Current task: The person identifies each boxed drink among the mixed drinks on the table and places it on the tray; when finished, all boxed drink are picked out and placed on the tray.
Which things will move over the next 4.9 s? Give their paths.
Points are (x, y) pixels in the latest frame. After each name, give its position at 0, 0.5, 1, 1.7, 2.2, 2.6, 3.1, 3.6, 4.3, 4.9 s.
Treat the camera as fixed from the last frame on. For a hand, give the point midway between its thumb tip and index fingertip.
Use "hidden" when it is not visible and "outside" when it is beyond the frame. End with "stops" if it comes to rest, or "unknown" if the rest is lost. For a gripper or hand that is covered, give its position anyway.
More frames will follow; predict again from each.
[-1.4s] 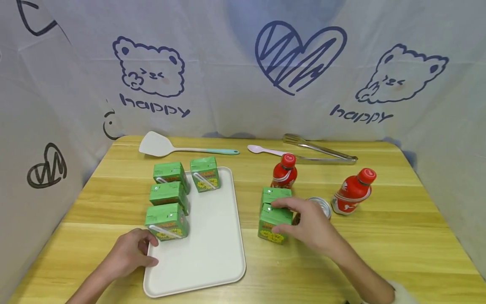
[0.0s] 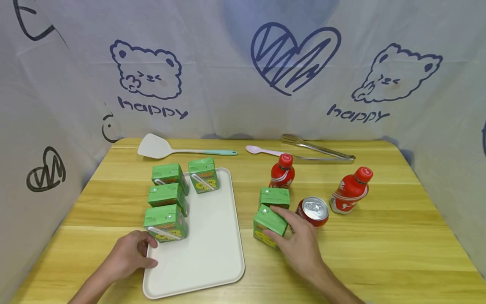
green drink carton: (270, 225) (258, 221) (238, 212) (215, 199) (204, 198) (202, 196) stops
right hand: (264, 217) (253, 212) (234, 204) (211, 192) (199, 191) (197, 189) (200, 188) (225, 187) (266, 193) (270, 197)

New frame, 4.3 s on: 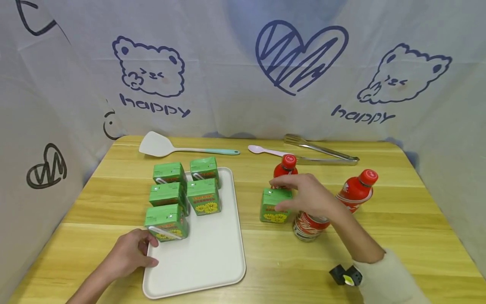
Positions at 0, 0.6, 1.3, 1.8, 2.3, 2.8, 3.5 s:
green drink carton: (276, 205) (276, 205) (276, 202) (264, 204) (237, 214) (215, 220) hidden
right hand: (269, 194) (273, 198) (270, 195) (257, 198) (233, 207) (211, 211) unknown

